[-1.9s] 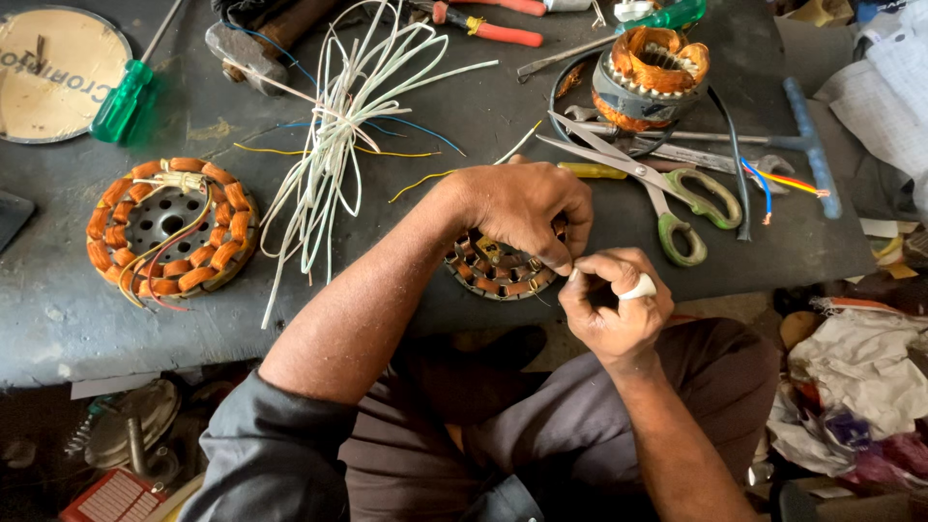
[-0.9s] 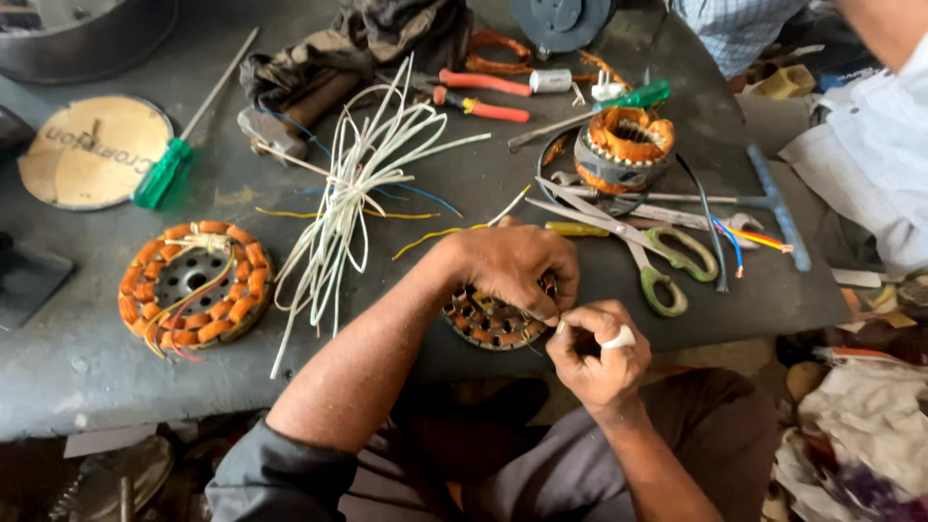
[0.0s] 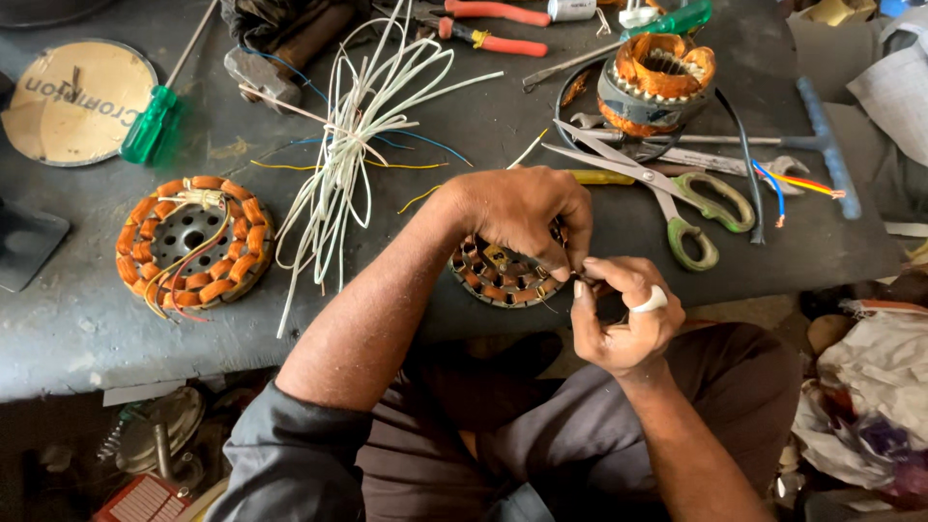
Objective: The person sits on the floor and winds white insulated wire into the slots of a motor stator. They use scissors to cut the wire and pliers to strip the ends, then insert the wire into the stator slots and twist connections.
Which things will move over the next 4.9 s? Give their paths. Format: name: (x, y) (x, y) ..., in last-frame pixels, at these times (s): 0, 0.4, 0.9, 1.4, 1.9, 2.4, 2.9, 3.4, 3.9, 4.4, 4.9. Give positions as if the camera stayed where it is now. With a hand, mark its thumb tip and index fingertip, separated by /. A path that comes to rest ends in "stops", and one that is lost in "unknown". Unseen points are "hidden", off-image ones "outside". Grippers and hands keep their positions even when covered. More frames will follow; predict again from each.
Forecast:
yellow lead wire with white sleeve: (439, 187) (439, 187) (439, 187) (439, 187) (439, 187) (439, 187) (439, 187) (603, 136) (447, 172) (425, 175) (436, 170)
left hand: (557, 280)/(573, 265) (560, 280)/(570, 263) (558, 282)/(563, 267) (556, 276)/(570, 266) (552, 280)/(560, 269) (557, 252)/(576, 241) (489, 138)/(482, 123) (521, 155)/(534, 141) (557, 254)/(568, 250) (552, 259)/(571, 255) (549, 258)/(569, 258)
right hand: (584, 278)/(593, 262) (581, 274)/(589, 267) (579, 273)/(586, 272) (576, 273)/(585, 271) (571, 276)/(580, 273) (611, 295)/(611, 273) (597, 284)/(593, 276) (613, 280)/(615, 269) (587, 299)/(596, 274) (573, 291)/(583, 278) (577, 280)/(581, 278)

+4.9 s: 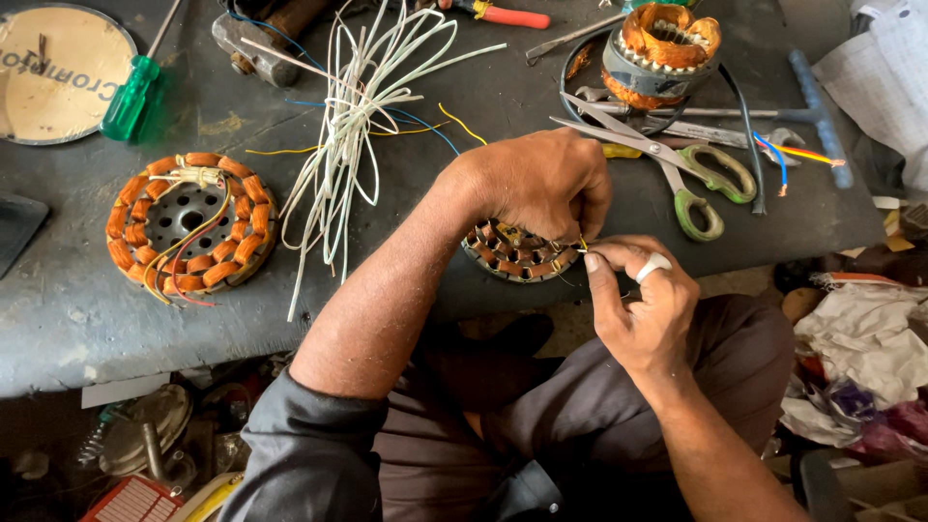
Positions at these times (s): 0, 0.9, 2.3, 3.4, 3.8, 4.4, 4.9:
yellow lead wire with white sleeve: (473, 135) (443, 170) (454, 166) stops
left hand: (563, 232)/(583, 231) (580, 253)/(574, 233) stops
right hand: (593, 253)/(597, 251) (596, 244)/(592, 248) (601, 239)/(607, 236) (600, 242)/(609, 243) (595, 245)/(610, 242) (616, 237)/(627, 221) (605, 246)/(611, 238)

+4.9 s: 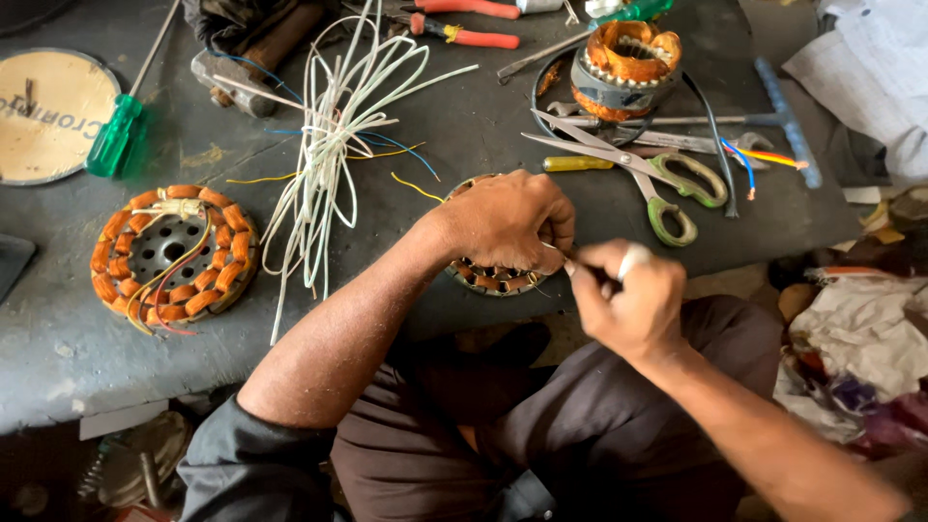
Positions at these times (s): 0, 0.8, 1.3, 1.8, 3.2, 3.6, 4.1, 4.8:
right hand: (576, 262)/(582, 253) (584, 256)/(581, 258) (577, 256)/(581, 251) (578, 263)/(578, 258) (579, 252)/(584, 249) (581, 255)/(585, 241) (593, 245)/(587, 244) (589, 256)/(594, 238)

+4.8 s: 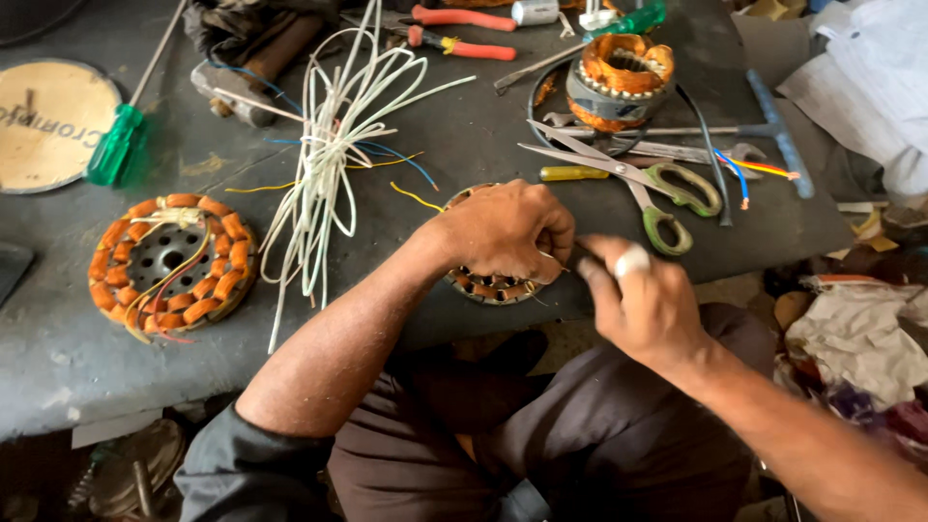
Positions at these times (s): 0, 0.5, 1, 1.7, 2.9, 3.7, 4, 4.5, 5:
yellow lead wire with white sleeve: (426, 203) (425, 205) (424, 207) (491, 224) (485, 247) (454, 244) (451, 250) stops
left hand: (548, 275)/(551, 260) (550, 272)/(551, 259) (548, 275)/(546, 261) (531, 247)/(539, 229) (553, 252)/(560, 232) (513, 269)/(518, 248) (508, 279)/(512, 259) (515, 273)/(519, 258) (513, 275)/(523, 259)
right hand: (589, 263)/(593, 246) (571, 279)/(575, 269) (571, 272)/(574, 263) (565, 274)/(572, 275) (542, 262)/(539, 251) (552, 264)/(548, 253) (553, 261)/(552, 249) (551, 259)/(553, 247) (572, 255)/(555, 244)

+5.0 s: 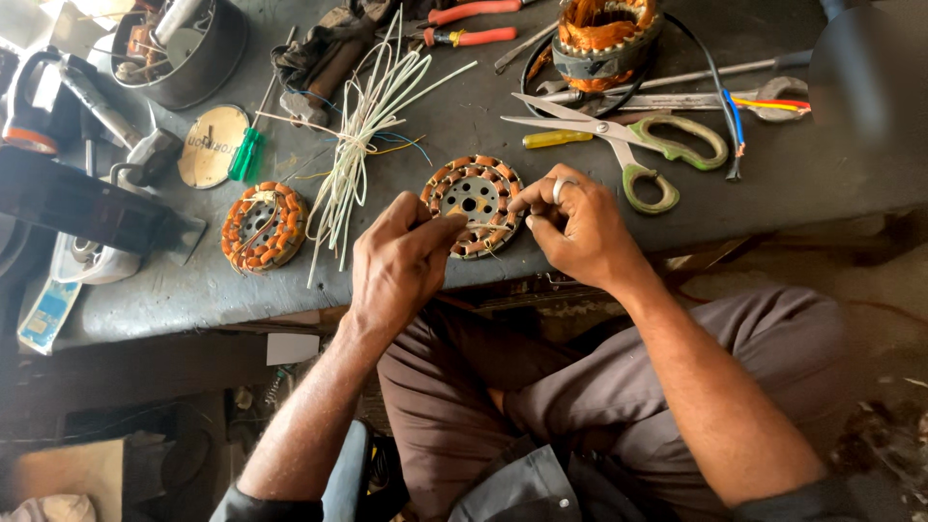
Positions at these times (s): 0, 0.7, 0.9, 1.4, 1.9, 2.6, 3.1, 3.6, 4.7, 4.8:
bundle of white wire sleeving: (354, 142) (354, 142) (354, 142) (354, 142) (354, 142) (349, 94) (338, 125) stops
yellow lead wire with white sleeve: (476, 225) (463, 233) (479, 204) (454, 175) (457, 157) stops
yellow lead wire: (319, 174) (319, 174) (319, 174) (319, 174) (319, 174) (257, 121) (197, 69) (360, 315) (374, 299) (369, 309)
left hand: (457, 233)/(460, 218) (416, 241)/(424, 221) (389, 193)/(408, 179) (319, 231)/(311, 213) (366, 197)/(372, 186) (352, 115)/(358, 115) (208, 98)/(208, 100) (450, 282)/(454, 272) (455, 280)/(462, 260) (460, 273)/(462, 253)
right hand: (536, 217)/(515, 207) (524, 236)/(512, 221) (526, 237)/(515, 223) (541, 238)/(533, 222) (550, 229)/(542, 218) (555, 215)/(549, 207) (555, 216)/(551, 212) (547, 248)/(534, 235) stops

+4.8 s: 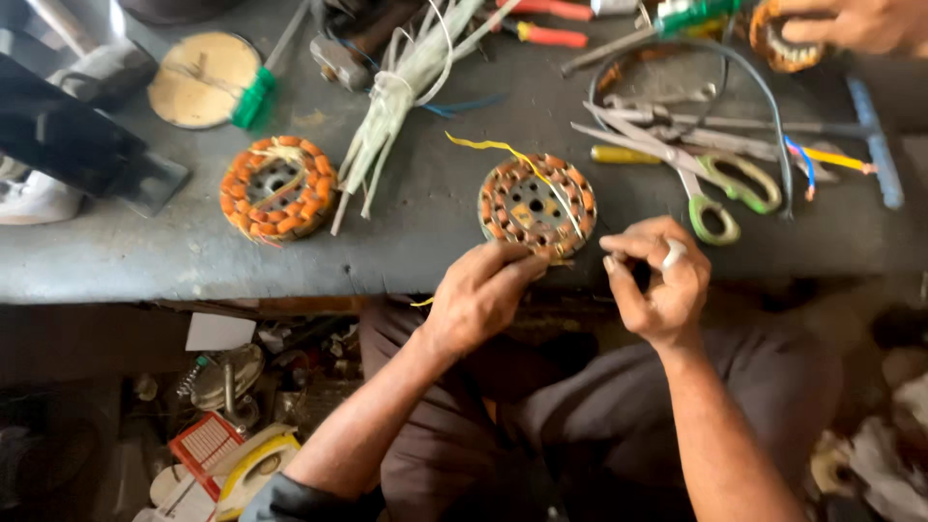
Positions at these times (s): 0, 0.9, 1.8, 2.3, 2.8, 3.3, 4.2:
green-handled scissors: (682, 161) (686, 160) (605, 281) (450, 354) (437, 326) (438, 320) (731, 151)
bundle of white wire sleeving: (393, 93) (393, 93) (405, 115) (390, 132) (376, 132) (386, 134) (418, 125)
yellow lead wire: (428, 302) (435, 191) stops
left hand: (534, 277)/(551, 257) (306, 194)/(303, 185) (382, 243)/(376, 228) (339, 271)/(311, 249) (352, 274)/(331, 256) (350, 273)/(347, 264) (533, 317)/(547, 311)
right hand: (617, 258)/(614, 245) (719, 207)/(735, 174) (710, 364)/(617, 309) (479, 395)/(463, 393) (447, 370)/(453, 364) (455, 367)/(464, 364) (715, 206)/(736, 186)

